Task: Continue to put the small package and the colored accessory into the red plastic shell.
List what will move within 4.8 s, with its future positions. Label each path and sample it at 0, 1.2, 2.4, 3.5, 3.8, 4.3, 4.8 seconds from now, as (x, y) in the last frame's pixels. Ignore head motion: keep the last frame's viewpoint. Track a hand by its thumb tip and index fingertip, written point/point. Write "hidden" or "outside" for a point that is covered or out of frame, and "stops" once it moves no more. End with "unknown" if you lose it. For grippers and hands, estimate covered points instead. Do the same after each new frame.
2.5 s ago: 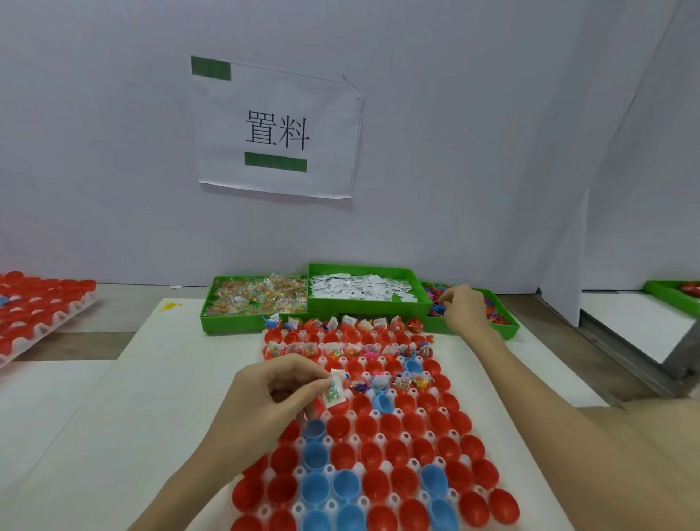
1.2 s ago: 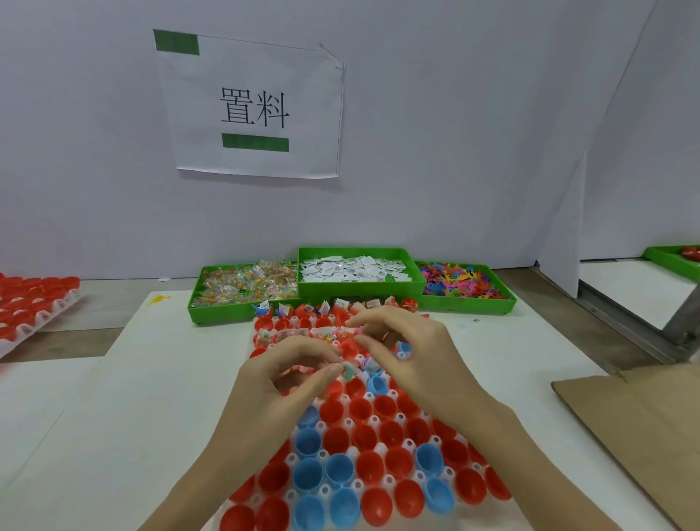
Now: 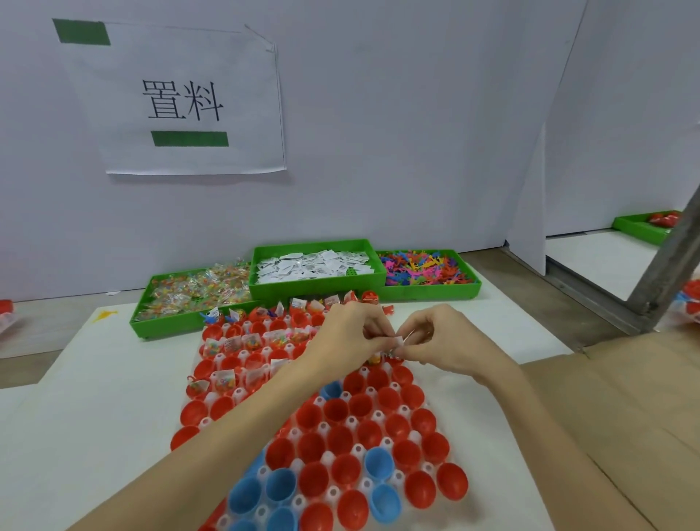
clear candy packet: hidden hidden hidden hidden (189, 303) (197, 351) (186, 347)
left hand: (397, 341)/(391, 338) (389, 344)/(396, 342) (197, 291)/(194, 286) (181, 301)/(170, 266) (184, 304)/(187, 298) (193, 357)/(188, 356) (185, 351)/(180, 348)
right hand: (393, 350)/(397, 342) (400, 360)/(394, 346) (382, 316)/(377, 332) (368, 324)/(363, 338) (371, 318)/(365, 330) (313, 263)/(307, 257) (308, 272)/(309, 272)

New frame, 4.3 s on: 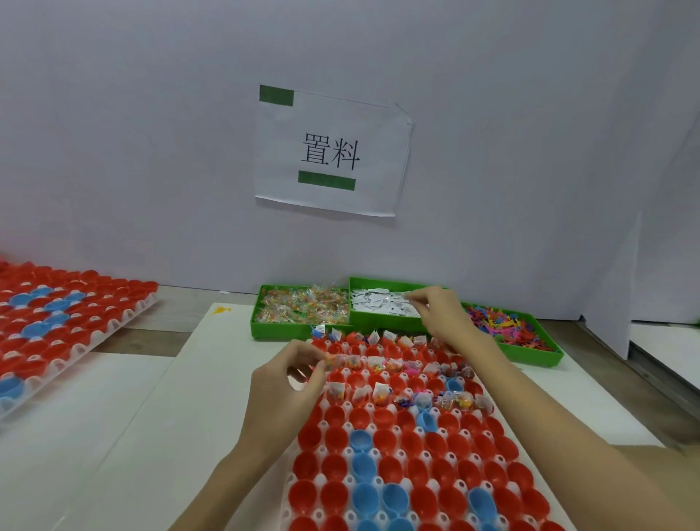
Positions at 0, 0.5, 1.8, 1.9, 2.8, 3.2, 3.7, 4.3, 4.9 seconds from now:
clear candy packet: (331, 360) (322, 355) (392, 391) (395, 394) (387, 391) (387, 405) (379, 390) (377, 389) (376, 395)
small white paper packet: hidden hidden (389, 377) (392, 381) (383, 381) (387, 395) (376, 386) stops
left hand: (325, 365)/(327, 363) (319, 358)/(320, 355) (379, 396)/(381, 384) (383, 397)/(384, 385) (381, 391)/(377, 365) (381, 402)/(382, 390) (371, 396)/(369, 388) stops
right hand: (413, 303)/(406, 296) (401, 309)/(402, 309) (392, 377)/(392, 375) (392, 376)/(393, 375) (392, 377)/(387, 377) (387, 398)/(383, 382) (512, 328)/(500, 323) (488, 329)/(494, 329) (449, 340)/(440, 337)

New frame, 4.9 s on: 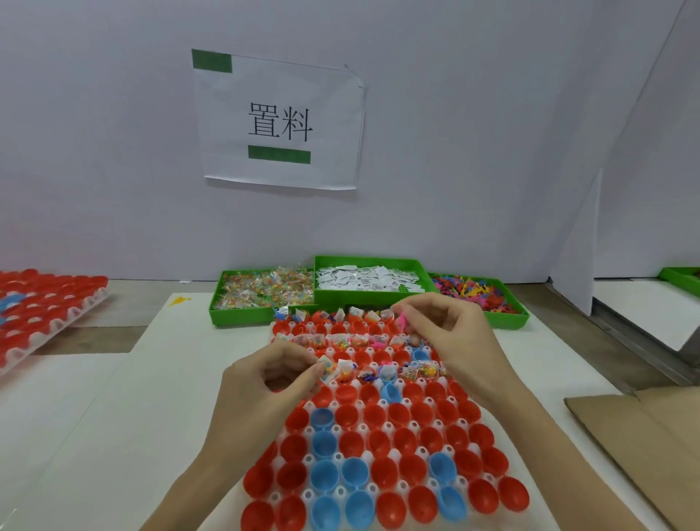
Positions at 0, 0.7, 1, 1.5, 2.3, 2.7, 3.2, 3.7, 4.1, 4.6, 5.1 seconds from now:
clear candy packet: (327, 372) (288, 367) (266, 390) hidden hidden hidden hidden (269, 420) stops
small white paper packet: (326, 366) (290, 355) (264, 381) hidden hidden hidden hidden (269, 416) stops
pink plastic accessory: (401, 322) (296, 357) (273, 384) (273, 412) (268, 418) (269, 416) (269, 418) (267, 430) stops
left hand: (325, 371)/(320, 366) (282, 349)/(288, 337) (269, 394)/(271, 378) (261, 420)/(265, 407) (262, 415)/(269, 402) (261, 414)/(268, 408) (264, 421)/(267, 408) (245, 311)/(246, 311) (263, 294)/(267, 286) (253, 291)/(255, 298) (285, 324)/(286, 319)
right hand: (404, 310)/(394, 308) (290, 337)/(291, 329) (264, 376)/(277, 359) (278, 413)/(273, 410) (267, 407)/(267, 406) (271, 407)/(265, 406) (269, 405)/(269, 403) (349, 333)/(340, 344) (367, 324)/(358, 335) (368, 323)/(359, 335) (382, 319)/(371, 314)

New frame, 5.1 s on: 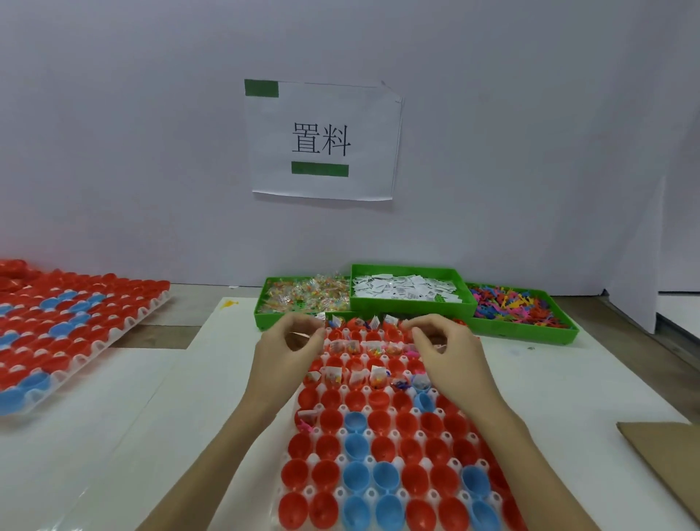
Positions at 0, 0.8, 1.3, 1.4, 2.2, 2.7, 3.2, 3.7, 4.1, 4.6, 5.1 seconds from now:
clear candy packet: (325, 327) (324, 335) (348, 348) (361, 358) (361, 365) (353, 357) (356, 366) (355, 376) (335, 410) (332, 415) (329, 419)
small white paper packet: hidden hidden (382, 327) (376, 352) (356, 360) (348, 351) (354, 358) (353, 369) (346, 383) (337, 399) (329, 414)
light blue plastic accessory: hidden hidden hidden hidden hidden hidden (455, 303) (354, 360) (335, 400) (334, 412) (333, 408)
left hand: (322, 329)/(323, 325) (322, 336)/(320, 326) (347, 352)/(341, 340) (355, 359)/(352, 346) (360, 364)/(361, 351) (353, 356)/(355, 342) (360, 361)/(361, 344) (351, 376)/(349, 363) (331, 411)/(327, 401) (328, 418)/(332, 414) (324, 412)/(328, 407)
right hand: (415, 328)/(404, 322) (408, 294)/(413, 294) (377, 339)/(376, 333) (377, 361)/(371, 354) (482, 300)/(474, 296) (481, 309)/(483, 311) (457, 300)/(452, 292) (358, 367)/(355, 359) (343, 406)/(333, 395) (339, 415)/(332, 413) (345, 382)/(342, 390)

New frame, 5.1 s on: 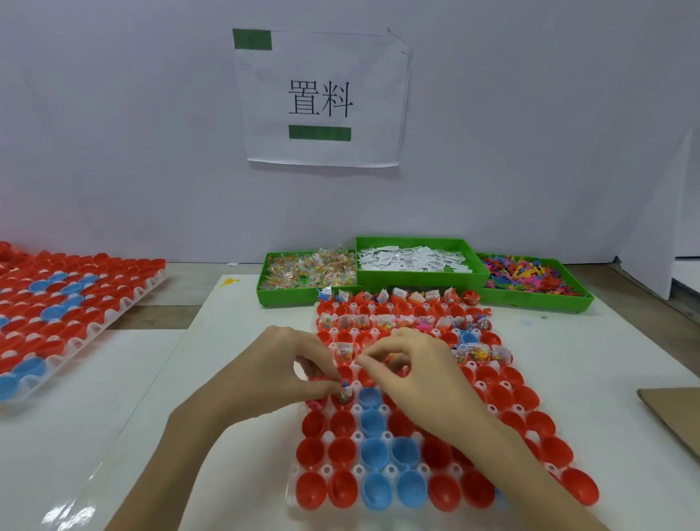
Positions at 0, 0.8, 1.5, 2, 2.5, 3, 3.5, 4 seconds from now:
clear candy packet: hidden hidden (306, 299) (349, 320) (334, 311) (336, 315) (363, 336) (386, 351)
small white paper packet: hidden hidden hidden hidden hidden (418, 254) (372, 327) (382, 343)
left hand: (339, 388)/(343, 383) (281, 280)/(290, 287) (298, 296)/(316, 286) (338, 316)/(350, 310) (328, 308)/(336, 303) (335, 316)/(338, 296) (369, 339)/(364, 317) (384, 357)/(379, 330)
right hand: (360, 356)/(357, 365) (422, 314)/(415, 328) (444, 306)/(433, 316) (427, 263)/(412, 254) (406, 269)/(406, 270) (417, 253)/(417, 250) (380, 321)/(375, 318) (391, 324)/(382, 328)

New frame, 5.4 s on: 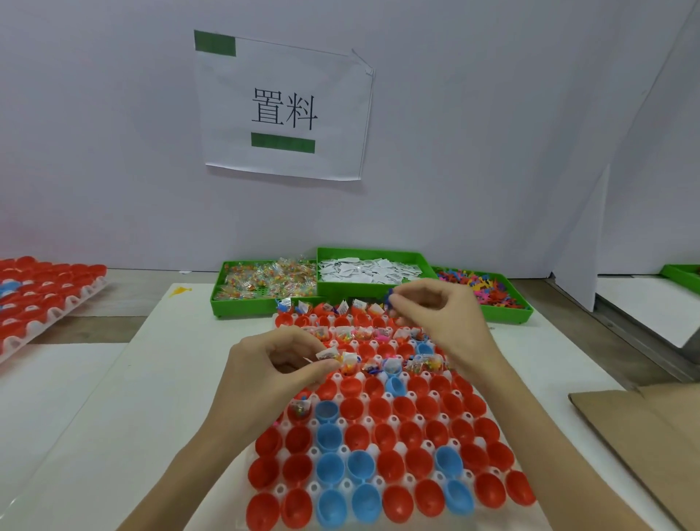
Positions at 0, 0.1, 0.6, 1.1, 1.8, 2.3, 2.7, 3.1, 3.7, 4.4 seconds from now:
clear candy packet: (334, 360) (338, 363) (334, 388) (327, 407) stops
small white paper packet: (328, 354) (332, 356) (333, 382) (328, 396) (331, 397) (333, 398) (327, 408) (327, 406) stops
dark blue plastic accessory: (389, 299) (352, 330) (335, 376) (328, 392) (330, 396) hidden hidden hidden (327, 392) (327, 392)
clear candy packet: hidden hidden hidden hidden hidden hidden hidden hidden (260, 267) (290, 332)
left hand: (337, 365)/(329, 353) (341, 368)/(332, 355) (348, 392)/(333, 378) (326, 400)/(327, 397) (330, 400)/(328, 397) (309, 342)/(305, 343) (284, 277)/(281, 277) (262, 285)/(264, 285) (259, 268)/(259, 265) (284, 329)/(281, 327)
right hand: (393, 302)/(390, 295) (357, 330)/(355, 323) (342, 381)/(339, 378) (326, 399)/(329, 391) (337, 403)/(332, 400) (374, 330)/(368, 345) (314, 408)/(313, 404) (311, 397)/(319, 414) (349, 344)/(345, 374) (389, 270)/(379, 247)

